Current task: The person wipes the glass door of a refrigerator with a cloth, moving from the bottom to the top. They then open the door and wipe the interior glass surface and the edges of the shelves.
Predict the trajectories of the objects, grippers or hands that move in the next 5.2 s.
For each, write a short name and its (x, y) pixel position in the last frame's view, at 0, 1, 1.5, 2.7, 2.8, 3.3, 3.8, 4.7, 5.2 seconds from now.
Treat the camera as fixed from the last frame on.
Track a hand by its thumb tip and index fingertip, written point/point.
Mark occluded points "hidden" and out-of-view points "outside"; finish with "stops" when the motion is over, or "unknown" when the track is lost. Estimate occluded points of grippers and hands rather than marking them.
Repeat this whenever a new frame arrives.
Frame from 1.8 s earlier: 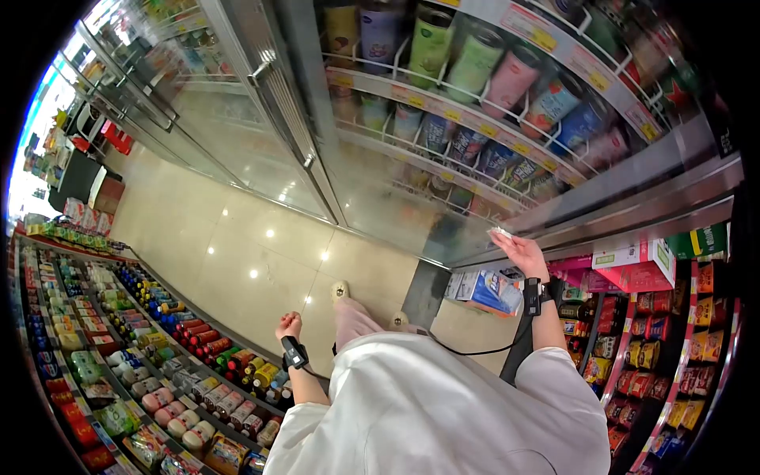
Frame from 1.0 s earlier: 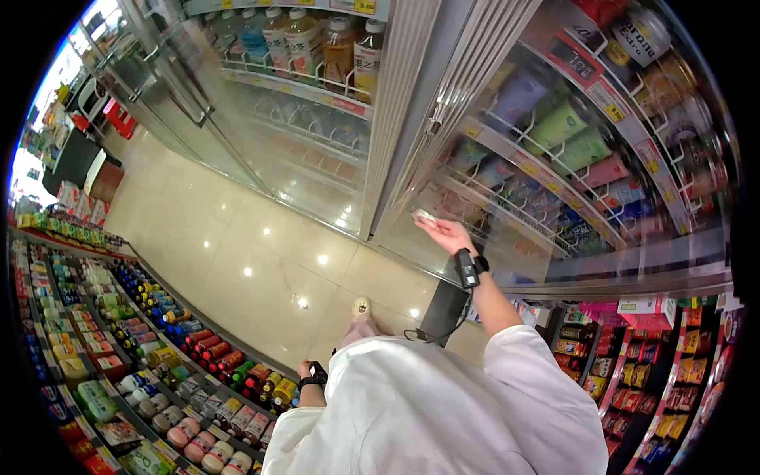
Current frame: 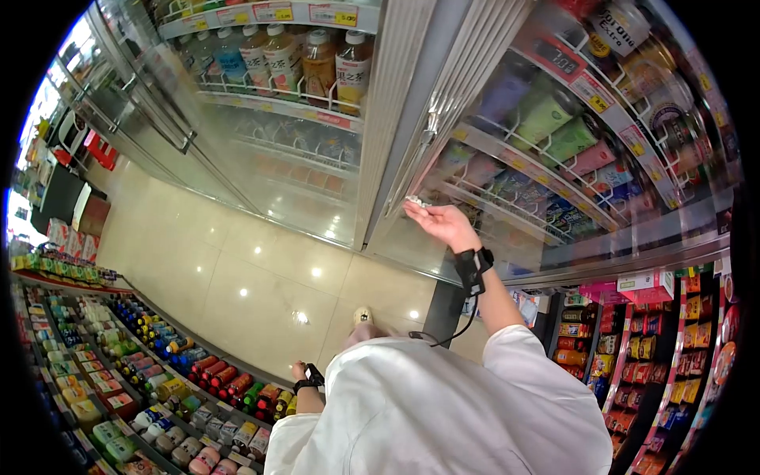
small white cloth: (414, 201) (449, 217) (572, 113) (449, 269) (443, 264) (409, 230) (404, 224) (528, 277) (585, 278)
left hand: (298, 359)/(298, 360) (299, 354)/(305, 351) (300, 350)/(305, 348) (351, 399)/(357, 396) (349, 402)/(354, 397) (314, 375)/(319, 372) (314, 384)/(318, 381) (399, 225)/(385, 208) (394, 192)/(392, 208)
right hand: (429, 206)/(411, 204) (456, 222)/(440, 217) (600, 156)/(570, 111) (464, 260)/(448, 260) (454, 260)/(442, 258) (418, 227)/(407, 229) (412, 226)/(401, 224) (533, 280)/(528, 275) (581, 282)/(589, 281)

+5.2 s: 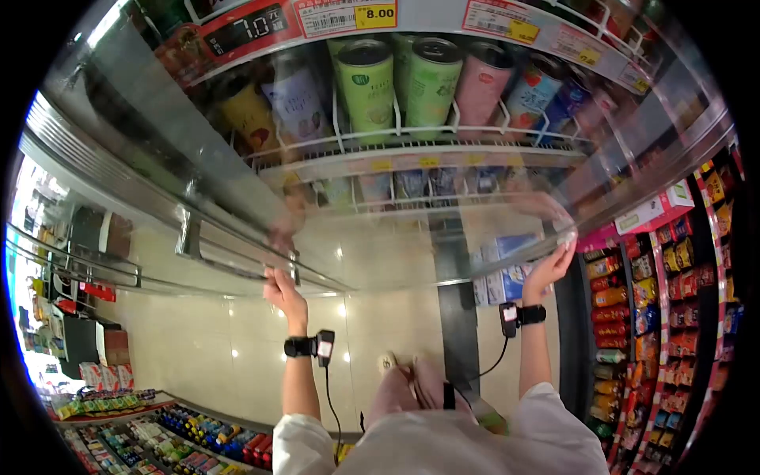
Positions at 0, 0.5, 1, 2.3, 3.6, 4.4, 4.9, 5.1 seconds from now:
small white cloth: (568, 240) (488, 254) (432, 279) (432, 266) (441, 275) (504, 258) (463, 282) (508, 269)
left hand: (274, 267)/(282, 282) (262, 271)/(269, 282) (255, 260)/(263, 268) (267, 265)/(275, 272) (252, 257)/(253, 242) (241, 251)/(238, 233) (230, 250)/(229, 239) (231, 245)/(233, 241)
right hand: (563, 249)/(575, 240) (476, 261)/(480, 250) (439, 285)/(429, 281) (435, 270)/(428, 270) (448, 281)/(441, 279) (508, 262)/(503, 260) (470, 285)/(462, 283) (517, 271)/(513, 271)

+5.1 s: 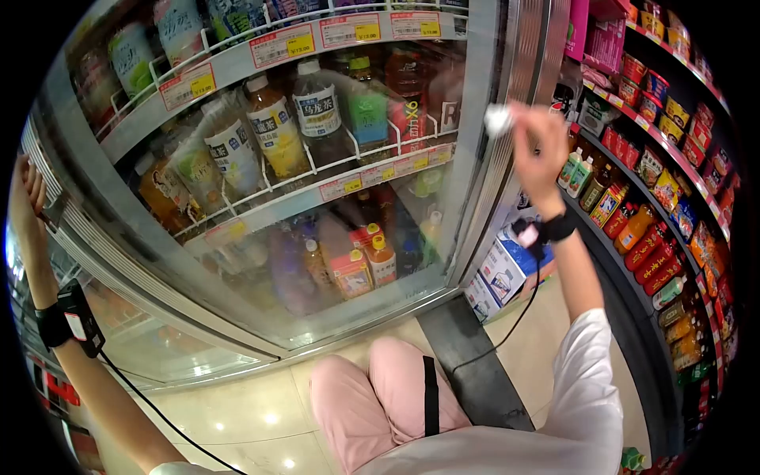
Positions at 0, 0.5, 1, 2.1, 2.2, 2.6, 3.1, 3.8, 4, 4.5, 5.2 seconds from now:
small white cloth: (499, 120) (451, 261) (516, 89) hidden hidden (123, 232) (292, 353) (316, 344) (375, 319) (354, 319) (405, 299)
right hand: (519, 122)/(511, 110) (457, 266)/(452, 263) (530, 97)/(534, 87) outside outside (141, 230)/(129, 229) (303, 351)/(304, 349) (329, 342)/(328, 340) (389, 319)/(387, 315) (369, 323)/(368, 321) (421, 305)/(416, 302)

